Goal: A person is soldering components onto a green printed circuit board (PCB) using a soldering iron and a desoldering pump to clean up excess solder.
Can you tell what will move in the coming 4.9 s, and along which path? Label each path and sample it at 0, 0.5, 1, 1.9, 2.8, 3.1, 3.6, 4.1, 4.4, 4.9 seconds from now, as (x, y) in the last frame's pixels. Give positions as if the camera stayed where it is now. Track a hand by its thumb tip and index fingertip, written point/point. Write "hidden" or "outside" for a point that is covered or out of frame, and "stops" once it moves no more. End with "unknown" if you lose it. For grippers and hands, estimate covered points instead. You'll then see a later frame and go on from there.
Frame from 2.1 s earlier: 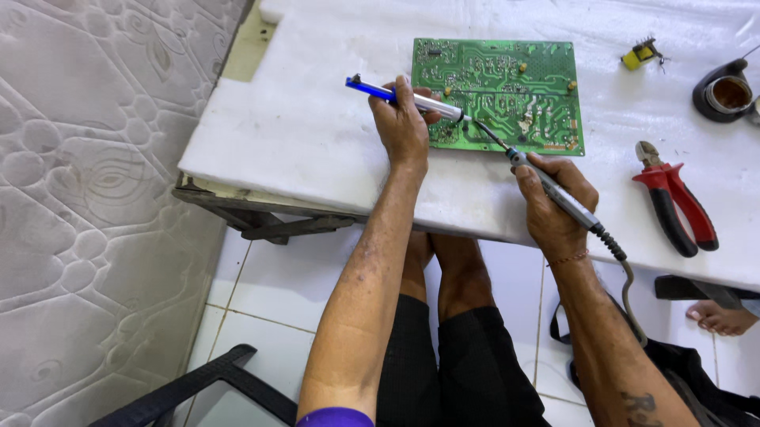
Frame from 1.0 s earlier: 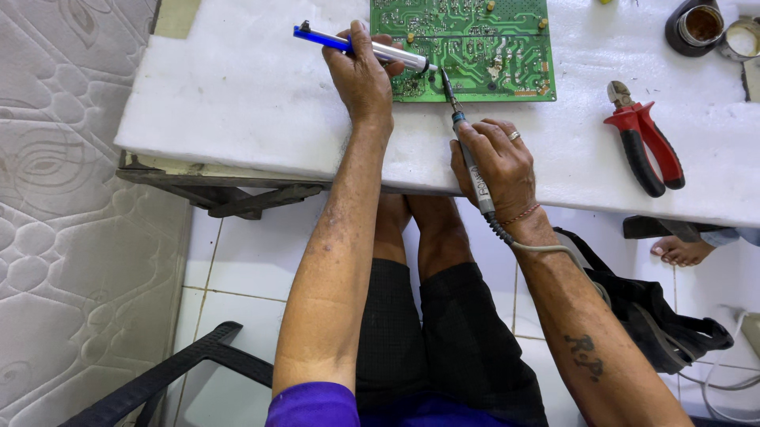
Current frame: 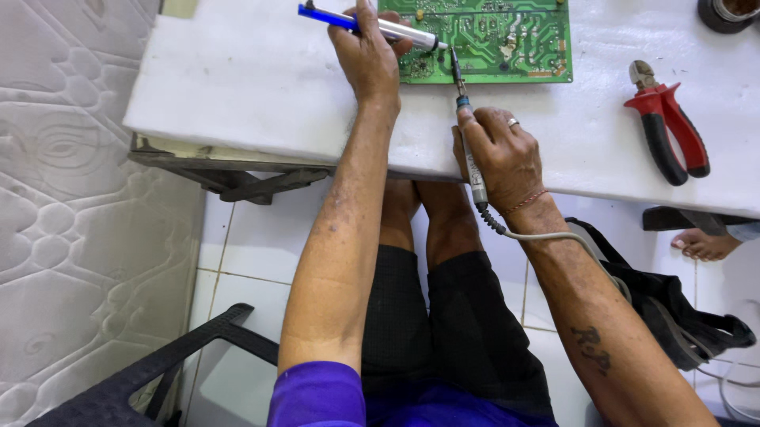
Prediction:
blue and silver desoldering pump: (373, 26) (373, 28) (374, 28) (374, 27) (392, 32) (391, 28) (377, 27) (376, 28) (377, 26) (373, 38)
grey soldering iron: (470, 145) (472, 141) (479, 135) (505, 132) (527, 120) (498, 130) (533, 106) (495, 127) (538, 103) (534, 103)
left hand: (361, 7)/(360, 7) (360, 6)/(358, 8) (360, 4)/(361, 9) (361, 6)/(362, 10) (365, 15)/(365, 5) (366, 11)/outside (364, 6)/(365, 11) (363, 2)/(363, 9) (361, 3)/(361, 7) (369, 6)/(365, 25)
right hand: (462, 120)/(461, 115) (462, 122)/(463, 109) (467, 121)/(469, 105) (482, 111)/(491, 104) (498, 97)/(506, 95) (474, 111)/(486, 101) (509, 83)/(514, 85) (473, 110)/(482, 96) (509, 82)/(513, 78) (504, 88)/(514, 79)

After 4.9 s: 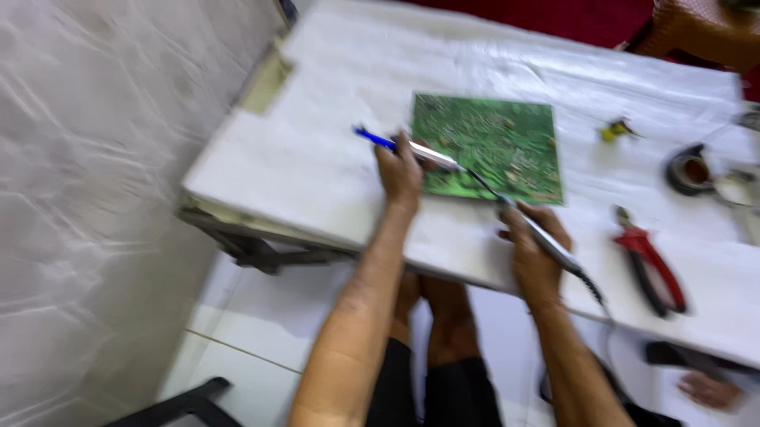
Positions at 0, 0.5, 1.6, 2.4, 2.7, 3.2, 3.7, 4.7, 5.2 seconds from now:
grey soldering iron: (531, 227) (528, 232) (509, 234) (523, 225) (525, 229) (523, 235) (526, 229) (535, 227) (526, 231)
left hand: (413, 128)/(404, 138) (405, 119)/(404, 128) (406, 120)/(404, 127) (410, 116)/(407, 124) (407, 118)/(404, 126) (404, 129)/(402, 136) (408, 122)/(406, 130) (410, 124)/(408, 127) (403, 116)/(406, 116)
right hand: (508, 210)/(517, 205) (506, 208)/(511, 205) (488, 211)/(499, 209) (502, 202)/(509, 201) (500, 206)/(509, 202) (504, 213)/(508, 211) (505, 208)/(511, 205) (513, 204)/(516, 203) (506, 211)/(512, 208)

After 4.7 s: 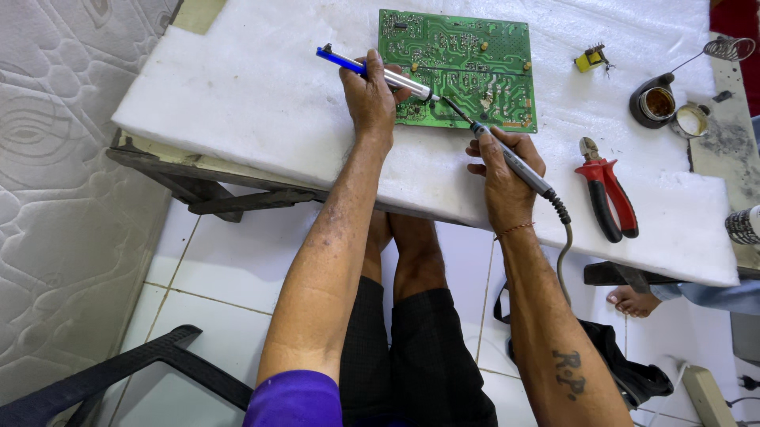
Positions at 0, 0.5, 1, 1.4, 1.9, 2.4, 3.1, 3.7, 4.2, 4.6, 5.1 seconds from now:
blue and silver desoldering pump: (378, 74) (363, 74) (362, 71) (401, 53) (418, 52) (431, 56) (429, 46) (376, 63) (383, 55) stops
grey soldering iron: (508, 158) (499, 163) (499, 165) (503, 164) (506, 159) (505, 161) (525, 163) (511, 159) stops
left hand: (371, 53)/(369, 58) (361, 42)/(365, 43) (352, 1)/(360, 6) (399, 1)/outside (425, 14)/outside (442, 14)/outside (430, 19)/(415, 4) (375, 46)/(367, 44) (383, 39)/(373, 35) (388, 36)/(377, 33) (392, 35)/(381, 32)
right hand: (486, 136)/(488, 134) (479, 144)/(484, 141) (479, 145)/(485, 146) (483, 141)/(487, 138) (485, 138)/(488, 134) (484, 140)/(487, 137) (507, 139)/(506, 140) (490, 137)/(493, 135) stops

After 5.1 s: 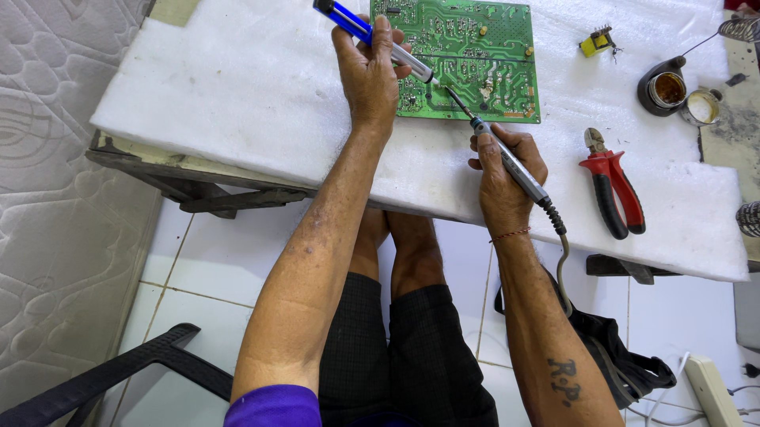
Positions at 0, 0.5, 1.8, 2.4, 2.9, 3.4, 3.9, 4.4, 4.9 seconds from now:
blue and silver desoldering pump: (378, 42) (383, 43) (388, 39) (383, 36) (383, 35) (348, 72) (352, 115) (345, 106) (346, 108)
grey soldering iron: (509, 160) (507, 161) (507, 159) (505, 164) (506, 164) (505, 162) (527, 160) (512, 157) (515, 152)
left hand: (382, 23)/(370, 19) (386, 23)/(374, 18) (393, 18)/(379, 13) (384, 13)/(371, 8) (383, 12)/(368, 5) (342, 40)/(347, 42) (382, 101)/(364, 94) (374, 99)/(358, 89) (376, 98)/(351, 81)
right hand: (487, 137)/(491, 130) (486, 138)/(490, 131) (486, 138)/(489, 133) (484, 140)/(489, 134) (485, 139)/(488, 135) (482, 137)/(487, 132) (509, 132)/(515, 128) (490, 135)/(495, 130) (489, 128)/(489, 126)

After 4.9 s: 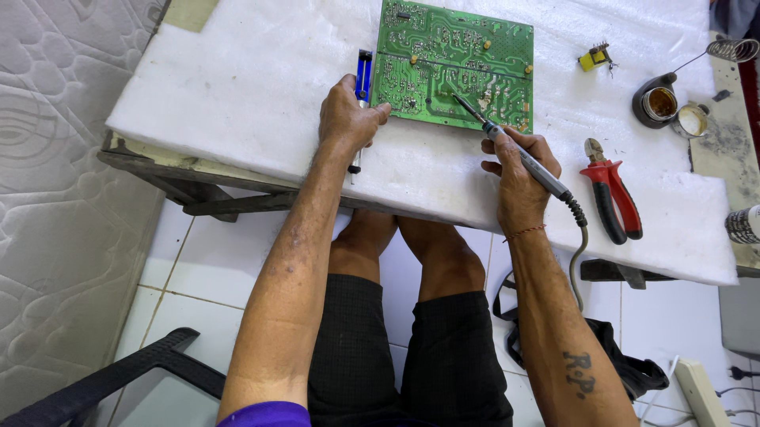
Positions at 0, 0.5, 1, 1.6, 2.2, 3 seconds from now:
blue and silver desoldering pump: (360, 114) (353, 110) (345, 125) stops
grey soldering iron: (525, 159) (539, 153) (534, 162) (495, 183) (530, 163) (525, 168)
left hand: (390, 105)/(365, 88) (382, 110)/(371, 88) (383, 116)/(367, 101) stops
right hand: (501, 135)/(500, 134) (517, 128)/(514, 139) (515, 140)/(514, 141) (472, 158)/(481, 151) (507, 143)/(507, 145) (503, 146)/(504, 145)

